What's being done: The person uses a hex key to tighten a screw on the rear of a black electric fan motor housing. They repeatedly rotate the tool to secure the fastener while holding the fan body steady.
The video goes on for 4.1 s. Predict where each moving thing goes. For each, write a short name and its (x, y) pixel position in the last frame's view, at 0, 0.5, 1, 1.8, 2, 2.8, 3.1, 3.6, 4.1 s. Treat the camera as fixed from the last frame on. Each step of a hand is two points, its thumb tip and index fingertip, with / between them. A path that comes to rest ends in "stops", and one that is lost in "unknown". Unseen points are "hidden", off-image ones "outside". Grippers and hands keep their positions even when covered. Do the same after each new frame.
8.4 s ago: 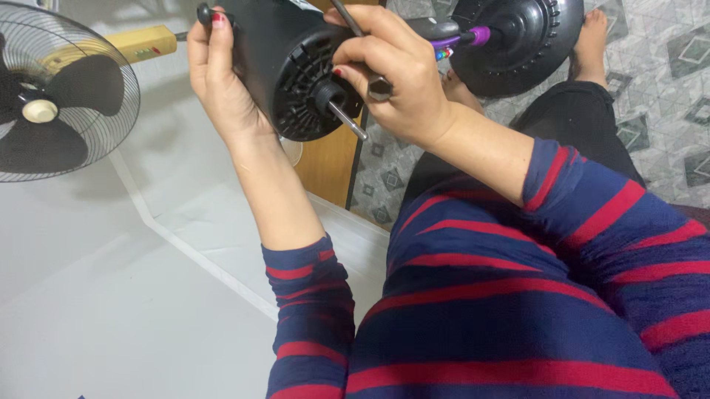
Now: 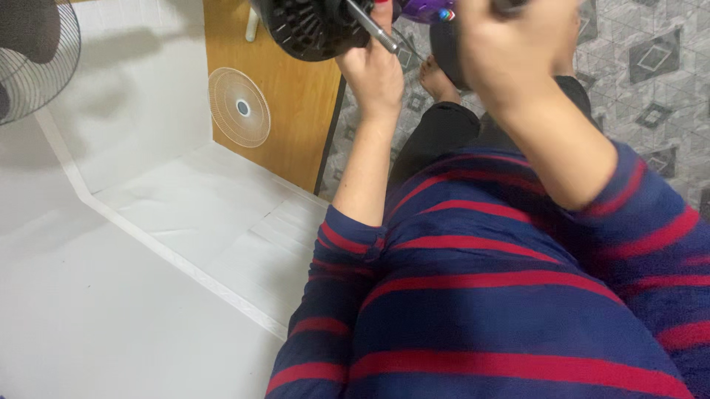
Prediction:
black pedestal fan without blades: (316, 20) (322, 24) (332, 28) (323, 29) (321, 26) outside outside (270, 16) (270, 16)
T-handle hex socket screwdriver: hidden (477, 67) (471, 60) (484, 34) (469, 77) (474, 14) (457, 12) (376, 56) (344, 69)
left hand: (381, 9)/(387, 16) (382, 13)/(387, 6) (385, 10)/outside (373, 10)/(376, 13) (371, 11)/(374, 8) (379, 5)/outside (372, 27)/(350, 8) (348, 81)/(370, 47) (308, 39)/(328, 17)

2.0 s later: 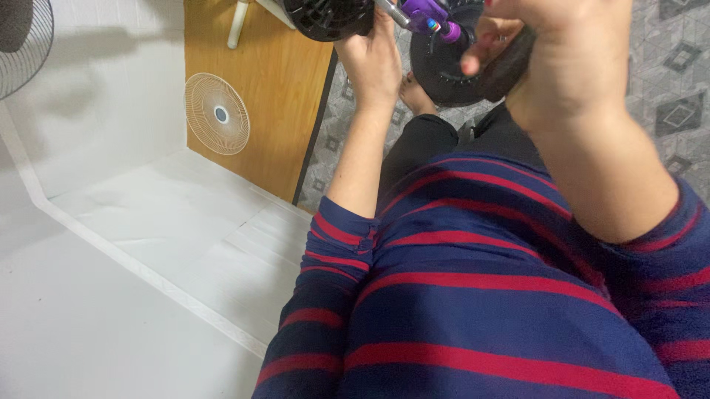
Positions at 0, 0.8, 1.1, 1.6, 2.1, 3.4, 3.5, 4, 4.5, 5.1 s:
black pedestal fan without blades: (330, 16) outside outside (276, 0) (276, 0) outside outside outside outside outside
T-handle hex socket screwdriver: (510, 61) (511, 3) outside (412, 38) (379, 50) (381, 30) (399, 13) (386, 20) (427, 2) (434, 1)
left hand: (382, 4)/(382, 3) outside (384, 19)/outside (366, 69)/(389, 36) (332, 21)/(354, 0) (301, 6)/outside (301, 7)/outside (317, 3)/outside outside (332, 1)/outside
right hand: (498, 2)/outside outside outside (408, 23)/(427, 6) (369, 62)/outside (374, 29)/outside outside (415, 38)/outside (465, 19)/outside outside

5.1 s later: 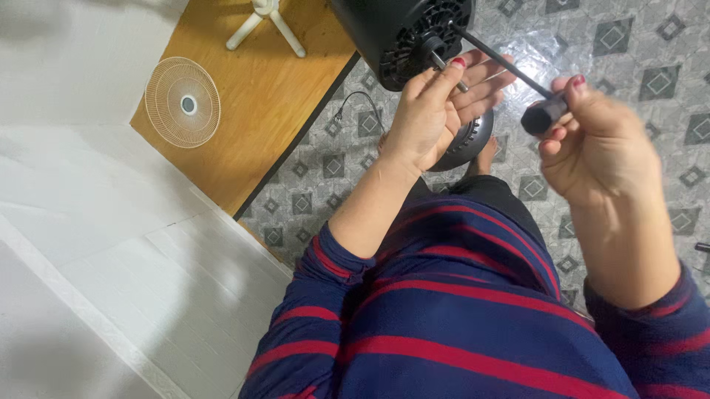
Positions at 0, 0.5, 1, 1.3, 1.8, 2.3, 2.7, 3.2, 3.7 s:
black pedestal fan without blades: (405, 31) (412, 37) (407, 39) (399, 57) (401, 59) (397, 54) (406, 68) (400, 71) (373, 36)
T-handle hex socket screwdriver: (544, 98) (538, 122) (545, 127) (560, 134) (556, 128) (566, 132) (552, 145) (645, 185) (615, 194)
left hand: (456, 62)/(485, 58) (454, 74)/(480, 71) outside outside outside outside (438, 127)/(352, 47) (451, 124)/(447, 115) (425, 80)/(418, 64)
right hand: (577, 76)/(564, 96) (550, 108)/(561, 85) (531, 124)/(549, 120) (544, 133)/(563, 121) (547, 122)/(547, 123) (553, 127)/(569, 130) (551, 160)/(562, 150) (624, 183)/(651, 164) (617, 199)/(625, 182)

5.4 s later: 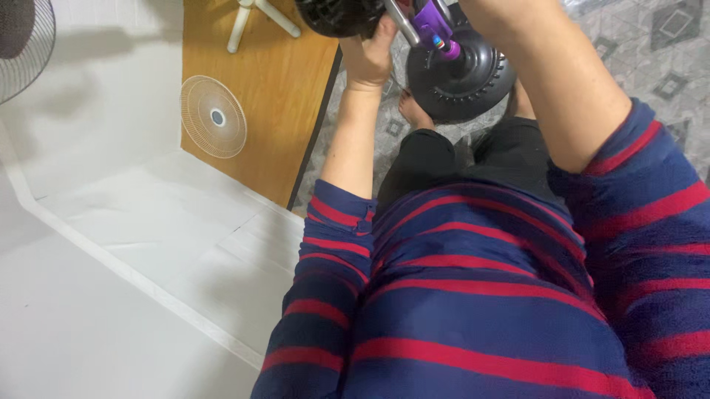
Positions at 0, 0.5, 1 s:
black pedestal fan without blades: (342, 16) (373, 8) (316, 1)
left hand: (391, 19)/outside (419, 7)/outside (380, 21)/outside

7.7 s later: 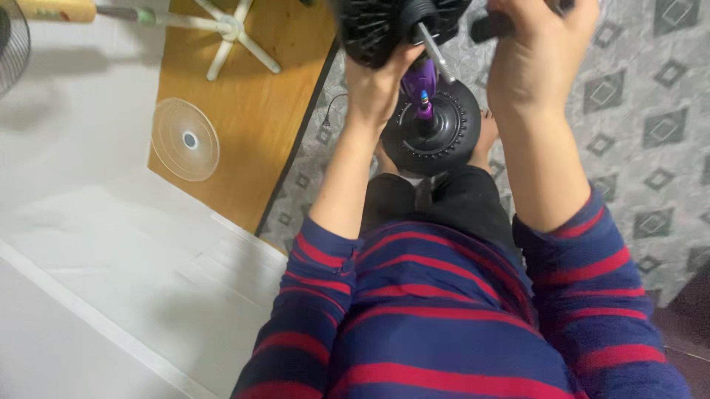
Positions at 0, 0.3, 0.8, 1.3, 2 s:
black pedestal fan without blades: (397, 27) outside outside outside (362, 52)
T-handle hex socket screwdriver: (499, 20) (490, 60) (418, 121) (433, 92) (430, 155)
left hand: (417, 43)/(414, 26) outside (372, 19)/outside (398, 55)/outside (409, 147)/(396, 102)
right hand: outside (547, 22)/outside (452, 103)/(395, 66) (447, 66)/(433, 78) (395, 155)/(389, 173)

